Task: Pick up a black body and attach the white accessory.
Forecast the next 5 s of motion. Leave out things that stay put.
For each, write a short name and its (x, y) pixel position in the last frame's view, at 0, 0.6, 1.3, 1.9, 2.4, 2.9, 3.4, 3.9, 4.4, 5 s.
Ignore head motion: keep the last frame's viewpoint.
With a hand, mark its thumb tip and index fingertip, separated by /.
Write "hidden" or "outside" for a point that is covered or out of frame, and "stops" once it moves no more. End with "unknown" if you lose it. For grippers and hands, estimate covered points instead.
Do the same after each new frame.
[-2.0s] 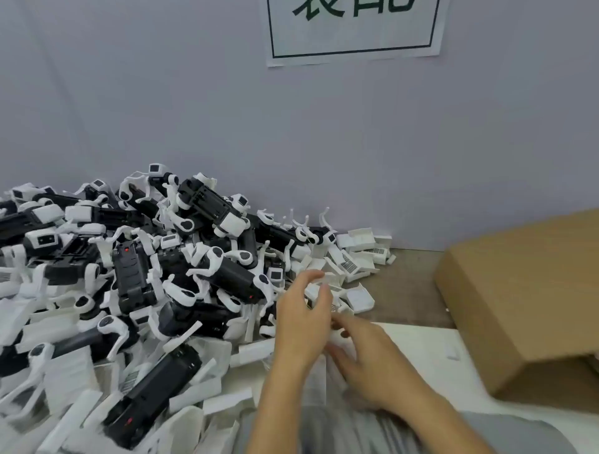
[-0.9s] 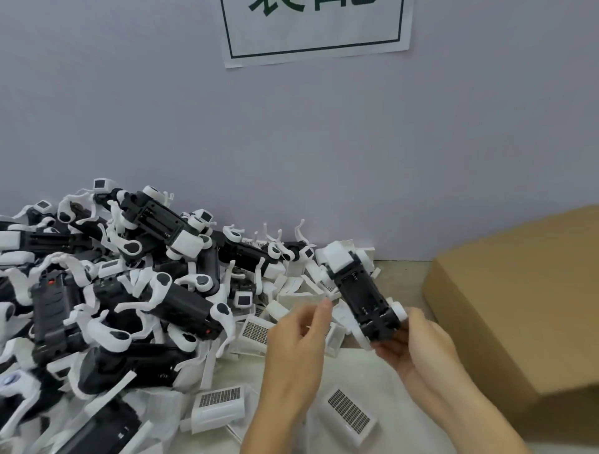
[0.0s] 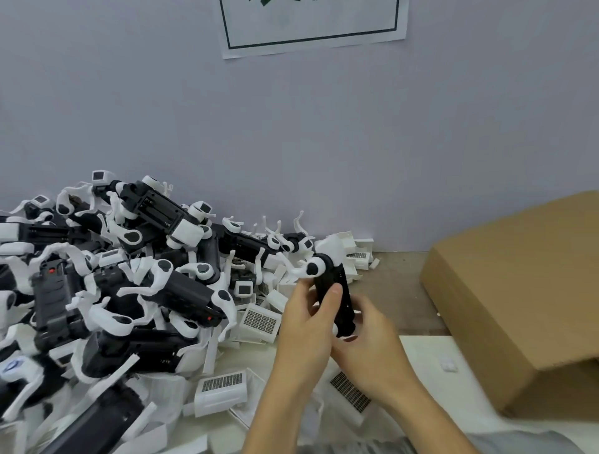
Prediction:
black robot dog body with white legs: (332, 294) (335, 294) (368, 301) (315, 284) (297, 284) (312, 281) (312, 283) (314, 283) (319, 282) (275, 281)
left hand: (336, 285)/(338, 274) (352, 295)/(350, 293) (343, 318)/(362, 293) (300, 277)/(319, 270) (284, 272)/(311, 266) (304, 275)/(315, 273) (303, 278)/(314, 274) (301, 277)/(306, 270) (312, 273)/(319, 271) (270, 276)/(287, 269)
right hand: (319, 333)/(322, 301) (328, 334)/(316, 313) (351, 300)/(360, 262) (385, 260)/(378, 252) (345, 332)/(331, 318) (326, 305)/(313, 293) (325, 322)/(310, 307) (325, 318)/(314, 302) (329, 317)/(313, 306) (326, 317)/(327, 323)

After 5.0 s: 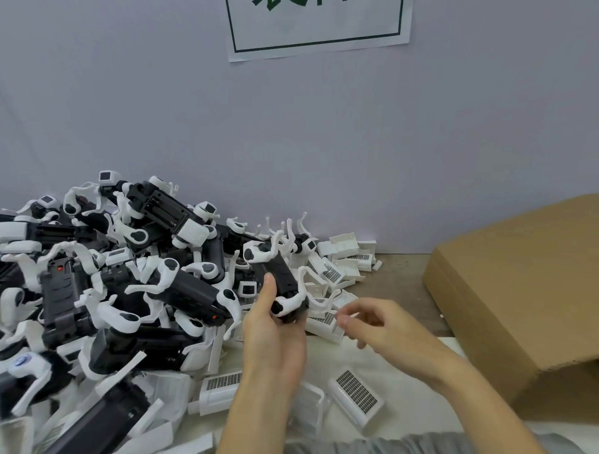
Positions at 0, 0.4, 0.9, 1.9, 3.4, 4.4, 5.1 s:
black robot dog body with white legs: (279, 281) (287, 288) (307, 285) (350, 308) (350, 296) (350, 272) (361, 299)
white cover with grille: (356, 395) (347, 388) (372, 312) (354, 295) (349, 287) (353, 266) (368, 282)
left hand: (275, 276)/(291, 269) (302, 269)/(306, 270) (298, 275)/(310, 268) (345, 279)/(356, 278) (341, 287)/(357, 311) (324, 267)/(359, 269) (307, 261)/(318, 247)
right hand: (331, 317)/(331, 323) (338, 428)/(356, 383) (366, 323)/(357, 308) (340, 302)/(350, 268) (352, 289)/(342, 279) (339, 292)/(356, 259) (380, 289)/(352, 298)

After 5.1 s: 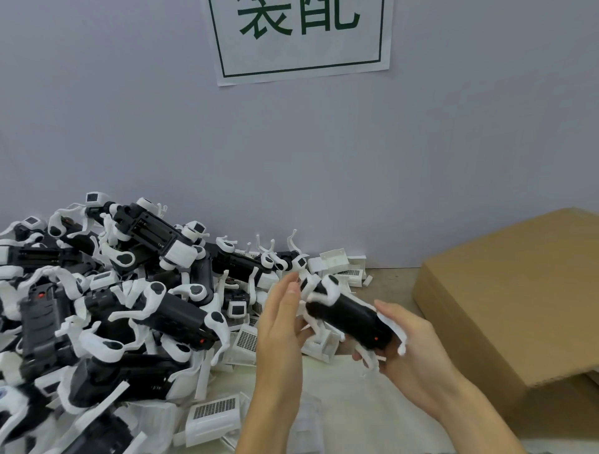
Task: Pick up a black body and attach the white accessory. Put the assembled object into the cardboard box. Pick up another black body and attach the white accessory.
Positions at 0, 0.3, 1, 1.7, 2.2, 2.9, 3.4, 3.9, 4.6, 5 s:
black robot dog body with white legs: (288, 259) (288, 259) (288, 259) (288, 259) (288, 259) (312, 243) (359, 311) (316, 297) (319, 304) (312, 308)
left hand: (295, 282)/(306, 267) (311, 292)/(326, 288) (283, 291)/(302, 291) (347, 346)/(354, 350) (347, 347)/(355, 354) (344, 337)/(347, 336) (369, 325)/(349, 295) (308, 297)/(323, 294) (318, 300)/(322, 300) (308, 299)/(324, 303)
right hand: (368, 307)/(341, 317) (377, 318)/(361, 284) (371, 342)/(360, 345) (536, 213)/(511, 218) (305, 264)/(308, 246) (321, 224)/(324, 217) (366, 284)/(361, 264) (344, 312)/(332, 298) (304, 332)/(311, 293) (300, 342)/(303, 300)

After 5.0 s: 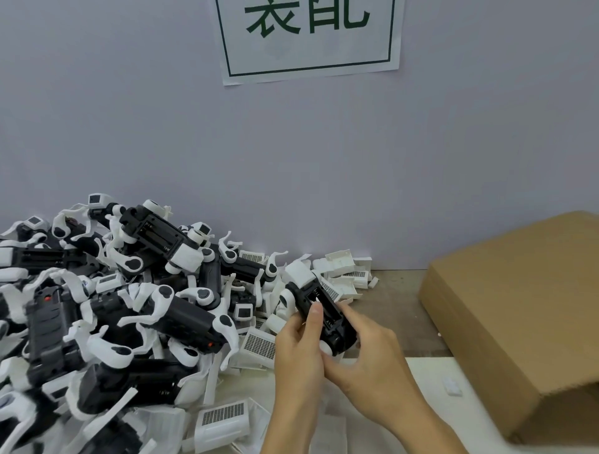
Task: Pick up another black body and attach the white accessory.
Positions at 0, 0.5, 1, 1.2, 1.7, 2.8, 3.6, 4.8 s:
black robot dog body with white legs: (321, 312) (354, 322) (363, 322) (347, 320) (297, 316) (314, 324) (311, 323) (308, 319)
left hand: (317, 302)/(332, 306) (352, 334)/(369, 317) (362, 347)/(377, 320) (345, 320)/(351, 306) (306, 293)/(303, 311) (316, 308)/(324, 303) (313, 310)/(319, 302) (302, 309)/(311, 298)
right hand: (310, 346)/(312, 304) (332, 313)/(348, 286) (343, 303)/(364, 282) (350, 299)/(354, 280) (352, 314)/(334, 339) (324, 340)/(305, 323) (316, 341)/(304, 321) (330, 335)/(317, 308)

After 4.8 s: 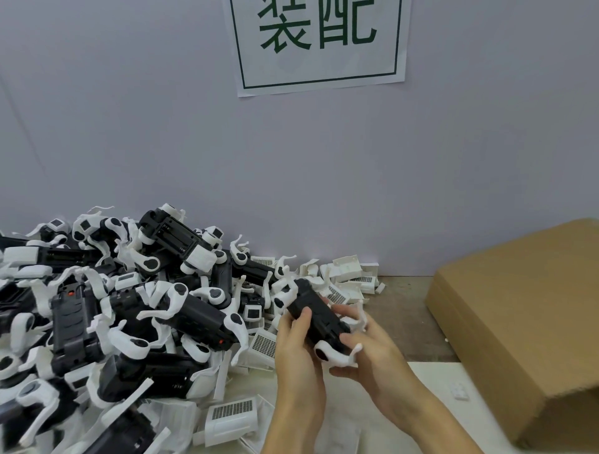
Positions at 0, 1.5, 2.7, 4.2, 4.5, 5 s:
black robot dog body with white legs: (316, 319) (295, 320) (308, 316) (332, 322) (320, 319) (344, 325)
white cover with grille: hidden hidden (375, 315) (337, 320) (321, 319) (344, 327)
left hand: (310, 310)/(319, 300) (276, 306)/(297, 307) (300, 300)/(318, 309) (338, 304)/(348, 305) (319, 299)/(334, 301) (328, 302)/(351, 318)
right hand: (337, 336)/(325, 309) (331, 364)/(333, 354) (378, 296)/(383, 283) (328, 321)/(329, 325) (323, 313)/(319, 307) (341, 301)/(333, 305)

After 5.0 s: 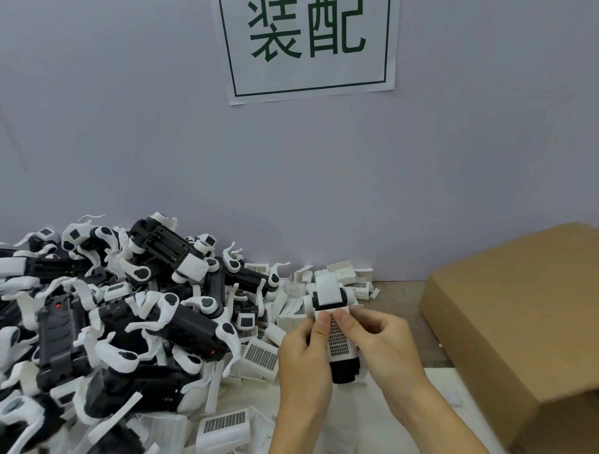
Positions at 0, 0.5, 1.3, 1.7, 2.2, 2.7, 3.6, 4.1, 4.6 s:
black robot dog body with white legs: (337, 332) (345, 328) (335, 317) (322, 315) (307, 314) (317, 312) (339, 319) (303, 334) (289, 331)
white cover with grille: (337, 335) (345, 325) (334, 314) (323, 311) (310, 312) (322, 314) (341, 329) (288, 333) (270, 333)
left hand: (321, 310)/(344, 326) (338, 309)/(356, 325) (329, 319)/(341, 311) (323, 319)/(329, 313) (320, 310)/(309, 307) (330, 318)/(331, 307) (348, 334)/(351, 316) (281, 298)/(325, 318) (267, 301)/(307, 314)
right hand: (334, 309)/(326, 313) (347, 298)/(332, 310) (343, 310)/(327, 306) (334, 319)/(324, 305) (301, 355)/(317, 297) (319, 354)/(308, 313) (348, 310)/(365, 271) (392, 304)/(386, 285) (387, 308)/(374, 293)

